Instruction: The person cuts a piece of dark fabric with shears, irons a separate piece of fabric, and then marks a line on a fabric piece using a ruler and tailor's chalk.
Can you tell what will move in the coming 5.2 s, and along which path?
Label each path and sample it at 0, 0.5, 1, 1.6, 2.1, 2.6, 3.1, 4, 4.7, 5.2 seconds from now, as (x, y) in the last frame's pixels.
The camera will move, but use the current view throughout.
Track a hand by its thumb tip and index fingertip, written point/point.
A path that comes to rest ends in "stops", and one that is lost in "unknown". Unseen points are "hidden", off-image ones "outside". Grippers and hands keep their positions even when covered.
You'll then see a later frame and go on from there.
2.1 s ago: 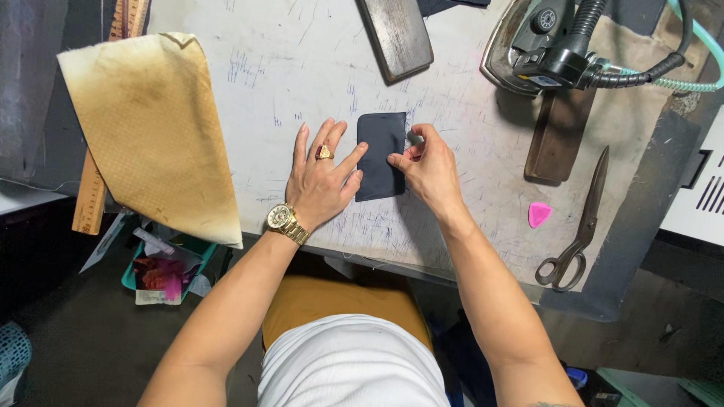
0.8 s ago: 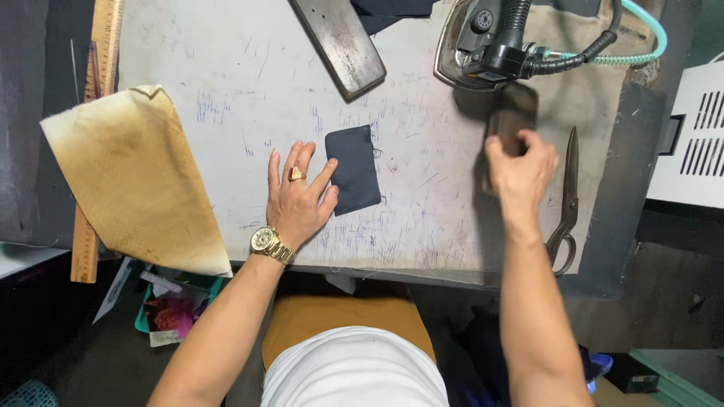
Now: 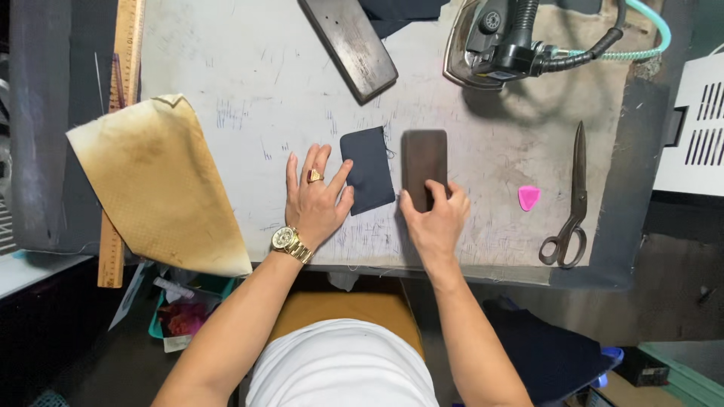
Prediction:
navy fabric pocket flap: (366, 170) (366, 170) (366, 170) (338, 164) (280, 109) stops
brown rectangular pressing block: (424, 175) (451, 194) stops
pink tailor's chalk: (528, 198) (528, 198) (528, 198) (528, 198) (528, 198) (536, 198) (529, 197) (402, 228) (392, 241) (392, 240)
clear plastic ruler: (116, 84) (116, 84) (116, 84) (116, 84) (116, 84) (116, 84) (207, 136) (344, 216) (344, 195) (343, 192)
left hand: (350, 189)/(351, 165) (370, 206)/(353, 199) (360, 177)/(336, 179) (326, 167)/(314, 162) (128, 199)/(129, 186) (154, 247)/(128, 239) (122, 254)/(120, 246) (352, 250)/(338, 247) (367, 231)/(346, 188) (369, 230)/(345, 186)
right hand: (399, 198)/(423, 187) (681, 283)/(697, 262) (714, 76)/(720, 70) (630, 91)/(631, 95) unknown

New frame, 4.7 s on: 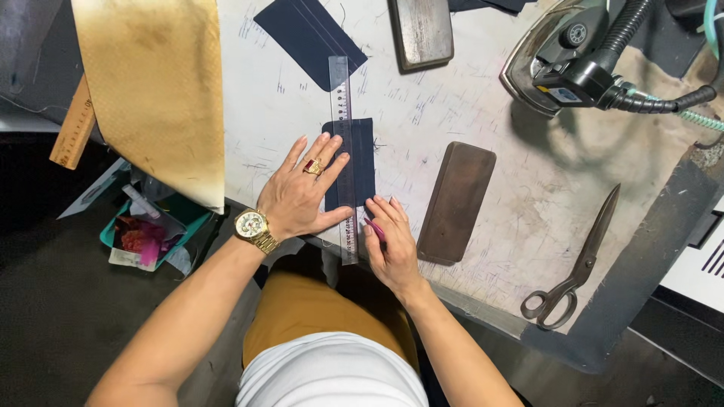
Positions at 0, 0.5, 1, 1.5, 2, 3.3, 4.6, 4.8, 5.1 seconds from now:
pink tailor's chalk: (376, 230) (377, 228) (377, 229) (378, 228) (392, 165) (365, 225) outside outside hidden
clear plastic ruler: (344, 161) (344, 157) (343, 158) (343, 158) (343, 159) (342, 159) (237, 85) stops
left hand: (354, 209)/(349, 154) (356, 208)/(349, 151) (356, 208)/(349, 150) (355, 208)/(349, 151) (354, 208)/(348, 151) (352, 206)/(346, 152) outside outside outside
right hand: (364, 226)/(367, 223) (365, 225)/(368, 222) (365, 224)/(368, 222) (368, 224)/(367, 220) (397, 164)/(387, 166) (363, 224)/(363, 215) (565, 286)/(577, 285) (553, 303)/(548, 309) (540, 315)/(554, 310)

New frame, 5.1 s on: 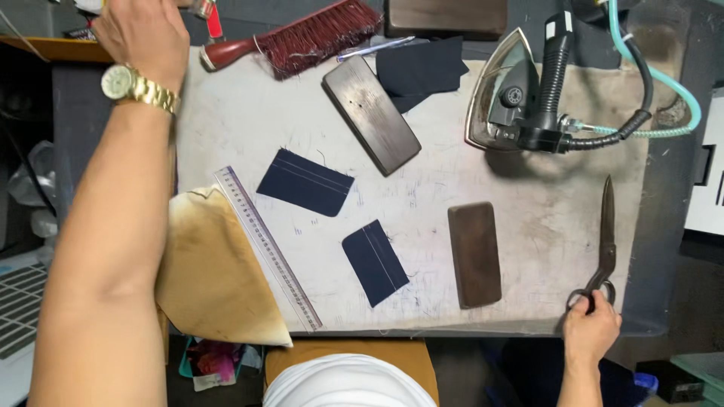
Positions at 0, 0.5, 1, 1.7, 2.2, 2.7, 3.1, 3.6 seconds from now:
navy fabric pocket flap: (374, 262) (374, 261) (370, 260) (370, 260) (370, 260) (370, 263) (316, 267) (314, 273)
large metal tailor's shears: (606, 256) (532, 346) (435, 355) (415, 339) (407, 330) (401, 306) (417, 322) (489, 334)
left hand: (174, 11)/(167, 24) (376, 293)/(364, 269) (365, 289)/(355, 268) (365, 290)/(356, 268) (367, 288)/(356, 266) (370, 289)/(364, 266) (343, 277)/(331, 261) (432, 318)/(431, 311)
right hand: (587, 301)/(598, 291) (537, 363)/(521, 353) (447, 384)/(455, 385) (426, 363)/(440, 367) (417, 346)/(431, 350) (406, 322)/(414, 329) (437, 337)/(421, 330) (501, 362)/(469, 332)

